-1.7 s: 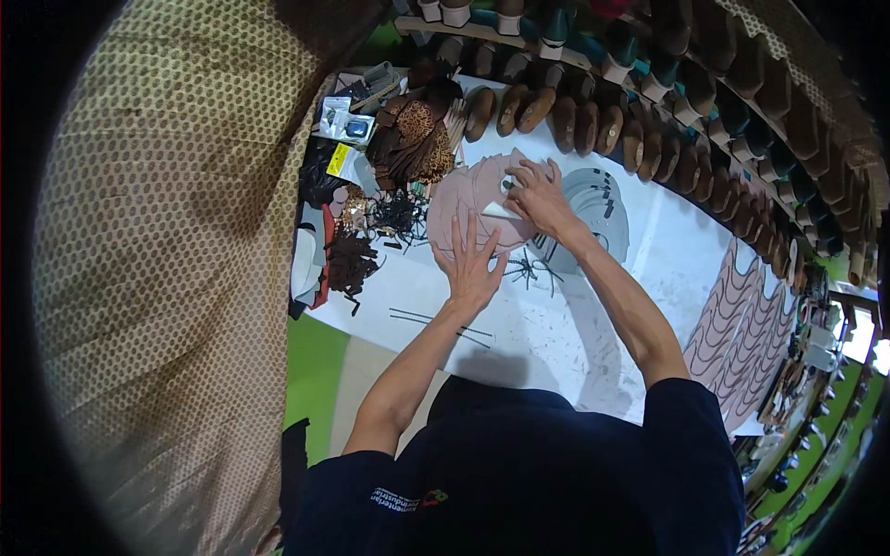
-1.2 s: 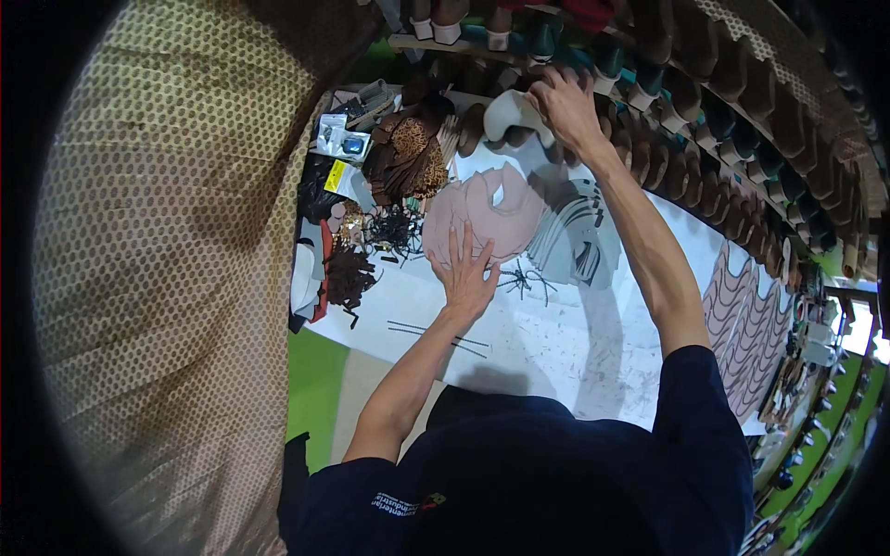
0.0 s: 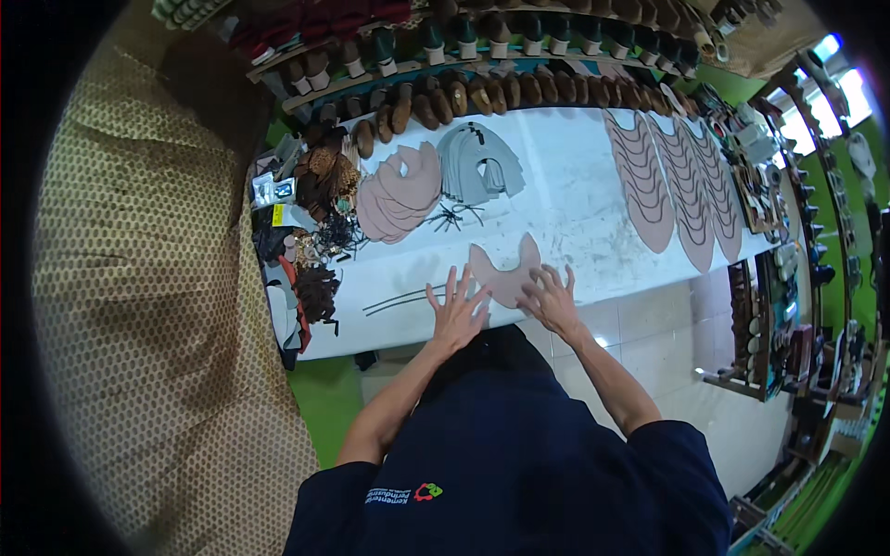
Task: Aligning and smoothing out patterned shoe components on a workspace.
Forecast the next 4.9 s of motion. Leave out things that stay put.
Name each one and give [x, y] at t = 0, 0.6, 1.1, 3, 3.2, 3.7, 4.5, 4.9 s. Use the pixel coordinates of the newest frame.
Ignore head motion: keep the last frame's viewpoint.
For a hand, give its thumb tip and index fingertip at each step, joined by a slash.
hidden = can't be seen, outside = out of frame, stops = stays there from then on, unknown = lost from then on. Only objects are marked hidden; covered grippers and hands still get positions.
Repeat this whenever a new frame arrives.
thin black trim strip: [413, 293] [413, 293] [411, 293] [514, 279] [516, 278] [514, 275] stops
left hand: [485, 309]/[485, 285] [432, 315]/[426, 300] [430, 309]/[423, 294] [446, 283]/[453, 264] [453, 289]/[457, 272] [475, 275]/[473, 271] [473, 261]/[469, 255] [467, 267]/[469, 261]
right hand: [521, 304]/[524, 293] [482, 291]/[483, 287] [459, 280]/[459, 278] [473, 285]/[479, 278] [473, 281]/[478, 276] [482, 275]/[489, 270] [488, 257]/[492, 255] [480, 254]/[483, 252]

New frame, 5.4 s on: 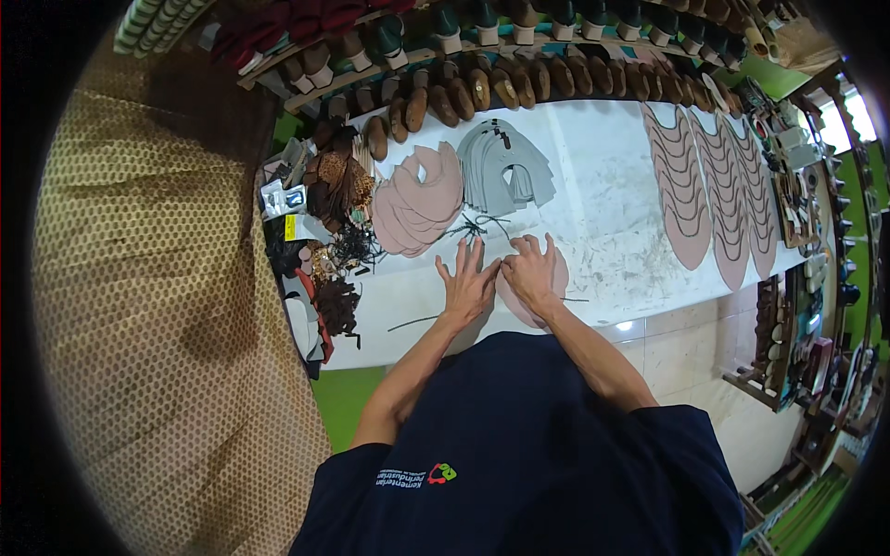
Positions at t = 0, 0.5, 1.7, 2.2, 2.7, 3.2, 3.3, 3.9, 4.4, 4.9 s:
right hand: [504, 266]/[507, 263] [519, 273]/[522, 270] [518, 275]/[522, 275] [518, 275]/[521, 276] [519, 274]/[523, 276] [519, 273]/[523, 275] [518, 274]/[522, 275] [516, 276]/[522, 275] [527, 285]/[532, 279] [523, 288]/[527, 290]

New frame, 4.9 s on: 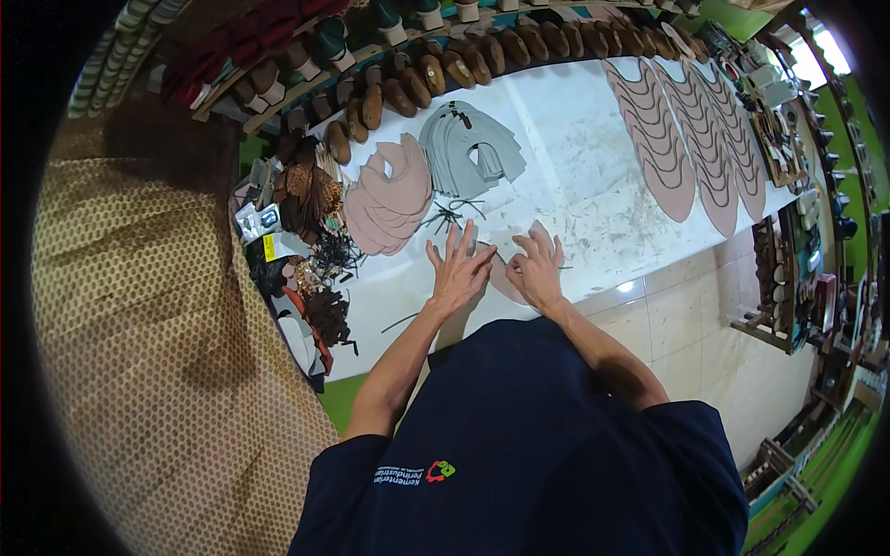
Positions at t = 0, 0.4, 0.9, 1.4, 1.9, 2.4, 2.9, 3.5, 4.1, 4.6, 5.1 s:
left hand: [488, 267]/[494, 248] [485, 267]/[494, 248] [485, 267]/[497, 248] [488, 270]/[498, 255] [495, 277]/[501, 260] [497, 278]/[503, 258] [496, 278]/[503, 258] [497, 278]/[505, 262] [496, 280]/[507, 265] [498, 281]/[508, 262] [507, 287]/[512, 265]
right hand: [510, 267]/[515, 268] [509, 268]/[513, 268] [507, 268]/[512, 268] [508, 268]/[512, 267] [517, 278]/[522, 269] [525, 277]/[529, 274] [522, 281]/[527, 279] [526, 274]/[530, 273] [529, 269]/[532, 269] stops

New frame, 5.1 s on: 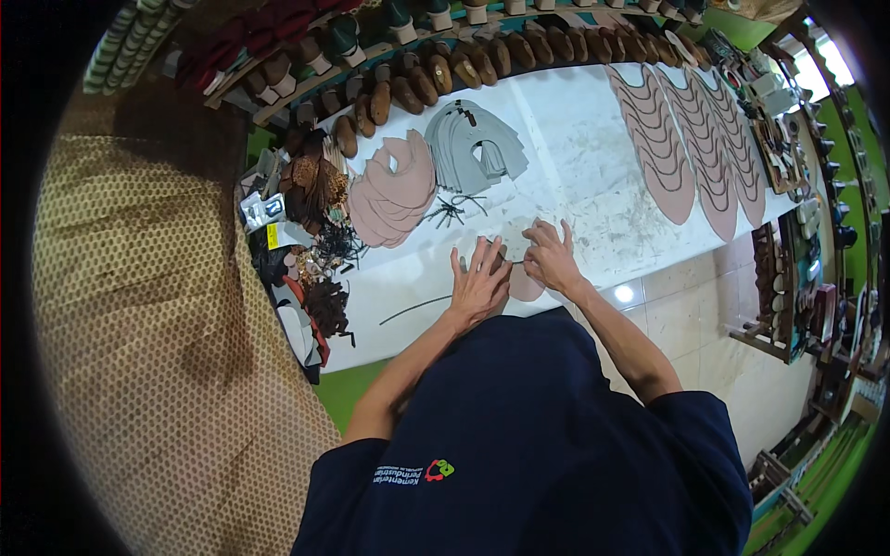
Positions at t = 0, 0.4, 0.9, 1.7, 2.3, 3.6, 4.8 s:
left hand: [506, 285]/[512, 262] [510, 286]/[516, 262] [513, 285]/[516, 263] [513, 283]/[516, 259] [515, 283]/[516, 259] [527, 281]/[522, 257] [536, 274]/[531, 252]
right hand: [527, 265]/[531, 262] [527, 267]/[531, 261] [549, 272]/[554, 261] [556, 264]/[557, 254] [552, 257]/[554, 253] [544, 243]/[546, 240] [539, 238]/[538, 234]

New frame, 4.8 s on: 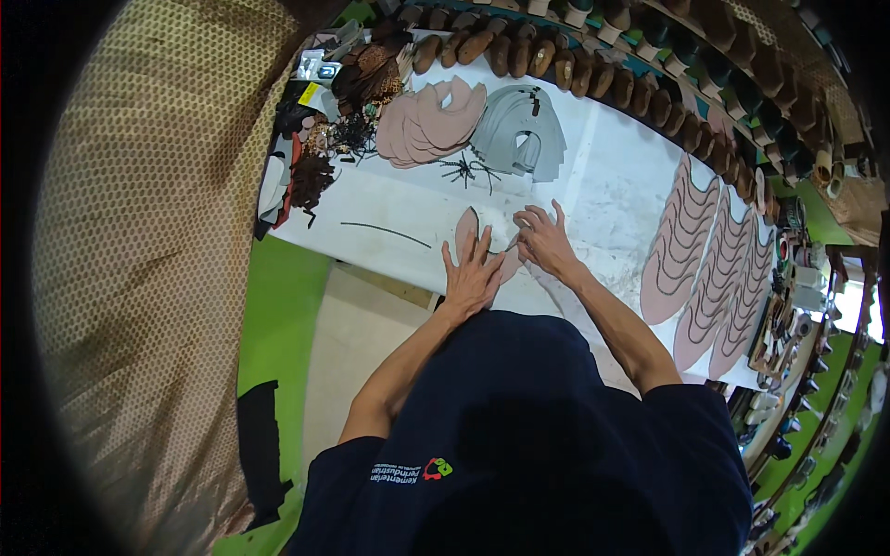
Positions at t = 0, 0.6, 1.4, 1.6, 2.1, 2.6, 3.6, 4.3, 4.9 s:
left hand: [499, 273]/[506, 252] [502, 274]/[509, 252] [506, 272]/[510, 248] [508, 269]/[512, 246] [507, 261]/[509, 248] stops
right hand: [522, 245]/[523, 242] [521, 243]/[519, 237] [520, 237]/[520, 235] [521, 240]/[521, 238] [530, 245]/[536, 235] [535, 242]/[537, 233] [523, 236]/[526, 233] [523, 233]/[526, 232] [532, 234]/[536, 224]

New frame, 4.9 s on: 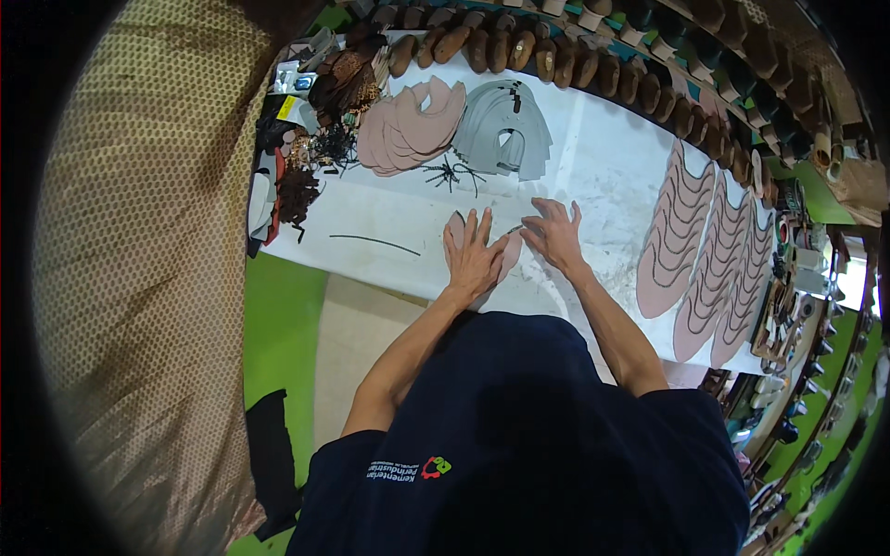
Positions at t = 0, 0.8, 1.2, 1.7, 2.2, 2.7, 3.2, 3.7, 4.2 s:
pink U-shaped shoe upper piece: [484, 268] [483, 269] [484, 269] [486, 268] [481, 273] [479, 274] [470, 272] stops
left hand: [501, 255]/[507, 240] [501, 255]/[513, 234] [501, 254]/[513, 234] [495, 255]/[500, 227] [467, 271]/[464, 249] [462, 265]/[460, 245] [449, 248]/[450, 231] [450, 228]/[459, 223] [450, 227]/[465, 224]
right hand: [523, 233]/[526, 222] [521, 228]/[523, 224] [523, 229]/[525, 226] [529, 223]/[529, 216] [522, 245]/[515, 228] [502, 268]/[493, 253] [485, 267]/[481, 257] [467, 247]/[476, 247] [467, 244]/[472, 248]

